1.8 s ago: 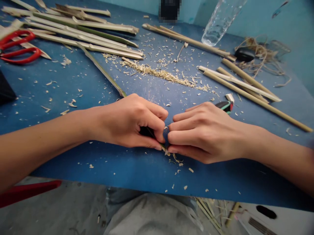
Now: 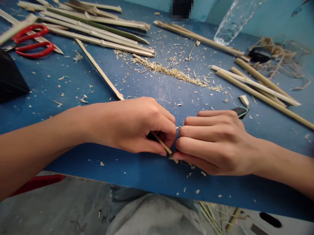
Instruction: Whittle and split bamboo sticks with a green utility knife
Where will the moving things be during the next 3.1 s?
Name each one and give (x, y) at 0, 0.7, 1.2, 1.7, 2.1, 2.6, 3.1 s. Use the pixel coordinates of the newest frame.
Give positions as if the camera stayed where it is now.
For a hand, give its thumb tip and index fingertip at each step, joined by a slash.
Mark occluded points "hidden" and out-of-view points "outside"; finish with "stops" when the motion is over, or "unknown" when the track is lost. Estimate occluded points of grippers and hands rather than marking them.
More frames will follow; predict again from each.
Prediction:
green and black utility knife: (239, 113) (231, 108) (240, 112) (238, 115) (238, 111) (239, 112) (235, 115)
left hand: (163, 148)/(161, 152) (165, 149)/(165, 153) (167, 148)/(166, 150) (167, 147)/(164, 151) (167, 149)/(163, 150) (162, 151)/(162, 158) (159, 156)/(163, 163)
right hand: (173, 152)/(185, 151) (178, 165)/(191, 161) (174, 152)/(185, 146) (176, 156)/(184, 155) (181, 165)/(196, 163) (186, 155)/(192, 159) (179, 160)/(188, 161)

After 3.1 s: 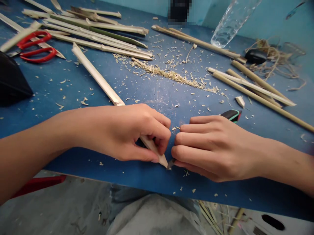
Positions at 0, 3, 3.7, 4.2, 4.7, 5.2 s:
green and black utility knife: (230, 116) (204, 118) (204, 118) (204, 118) (200, 120) (232, 150)
split bamboo strip with tapered tip: (118, 102) hidden (117, 117) hidden hidden (175, 163)

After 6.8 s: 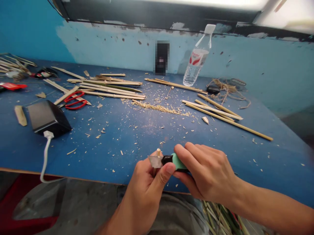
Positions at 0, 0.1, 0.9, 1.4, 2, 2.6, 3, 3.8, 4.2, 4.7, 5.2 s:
green and black utility knife: (178, 163) (178, 160) (178, 158) (180, 158) (178, 164) (176, 162) (174, 157) (177, 162) (177, 162) (173, 161) (178, 154)
split bamboo strip with tapered tip: (157, 155) (156, 164) (159, 152) (147, 199) (159, 158) (156, 155) (151, 163) (157, 151) (157, 148) (153, 159) (152, 160)
left hand: (172, 159)/(169, 177) (172, 157)/(166, 175) (163, 158)/(164, 167) (158, 161)/(162, 161) (175, 166)/(173, 176) (173, 158)/(166, 179) (169, 153)/(160, 170) (167, 158)/(167, 163) (167, 154)/(165, 169) (165, 149)/(166, 164) (165, 151)/(160, 165)
right hand: (173, 171)/(172, 150) (171, 168)/(173, 148) (174, 167)/(171, 147) (176, 167)/(173, 148) (177, 178)/(169, 158) (172, 173)/(169, 154) (170, 166)/(168, 147) (173, 173)/(169, 157) (173, 172)/(172, 155) (171, 168)/(173, 147) (171, 162)/(174, 141)

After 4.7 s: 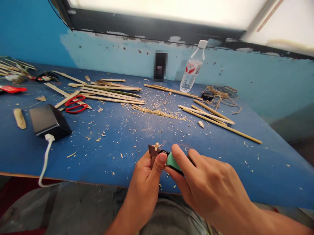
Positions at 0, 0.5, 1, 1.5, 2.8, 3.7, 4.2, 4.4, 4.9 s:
green and black utility knife: (172, 162) (176, 156) (175, 161) (174, 161) (186, 138) (177, 164) (176, 167) (175, 166) (174, 161)
split bamboo strip with tapered tip: (153, 160) (152, 161) (150, 170) (156, 155) (153, 160) (153, 176) (157, 161) (157, 160) (153, 166)
left hand: (165, 151)/(165, 165) (165, 152)/(160, 166) (163, 164)/(158, 161) (170, 162)/(163, 173) (162, 156)/(156, 168) (175, 169)/(164, 177) (177, 166)/(167, 180) (174, 165)/(167, 181) (168, 155)/(166, 172)
right hand: (170, 168)/(172, 149) (170, 163)/(173, 144) (172, 171)/(169, 153) (172, 174)/(164, 157) (179, 145)/(177, 134) (173, 176)/(168, 156) (173, 180)/(165, 162) (172, 180)/(165, 163) (168, 169)/(167, 152)

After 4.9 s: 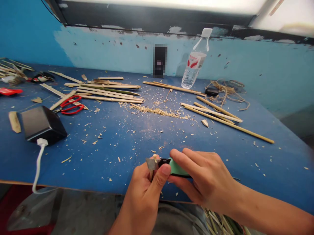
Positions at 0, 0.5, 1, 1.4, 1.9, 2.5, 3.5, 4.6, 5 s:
green and black utility knife: (176, 168) (178, 167) (179, 168) (177, 169) (176, 164) (178, 164) (176, 163) (197, 136) (176, 169)
split bamboo strip with tapered tip: (152, 175) (153, 179) (157, 163) (154, 181) (153, 172) (153, 179) (152, 175) (154, 163) (155, 161)
left hand: (168, 162)/(166, 181) (172, 167)/(162, 179) (173, 170)/(171, 184) (172, 166)/(168, 186) (169, 157)/(158, 181) (167, 166)/(162, 169) (165, 159)/(157, 184) (157, 165)/(158, 175) (169, 181)/(160, 161)
right hand: (169, 179)/(168, 158) (173, 181)/(167, 159) (175, 183)/(165, 162) (172, 185)/(166, 162) (167, 172)/(167, 152) (172, 178)/(167, 155) (167, 174)/(167, 152) (198, 139)/(182, 128) (172, 181)/(167, 159)

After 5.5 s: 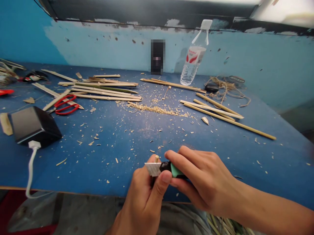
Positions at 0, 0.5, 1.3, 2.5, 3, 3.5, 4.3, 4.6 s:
green and black utility knife: (176, 170) (177, 170) (181, 162) (178, 166) (186, 131) (184, 124) (184, 128) (183, 143)
split bamboo strip with tapered tip: (156, 161) (154, 176) (156, 169) (154, 171) (147, 181) (146, 175) (125, 114) (132, 131)
left hand: (169, 167)/(170, 183) (168, 163)/(168, 186) (157, 167)/(159, 169) (165, 162)/(163, 177) (154, 166)/(152, 183) (144, 191)/(150, 162) (155, 149)/(149, 147) (151, 159)/(148, 165)
right hand: (169, 183)/(165, 158) (169, 180)/(167, 152) (176, 176)/(166, 156) (171, 174)/(171, 148) (182, 132)/(179, 126) (188, 129)/(182, 126) (187, 133)/(181, 130) (191, 144)/(178, 144)

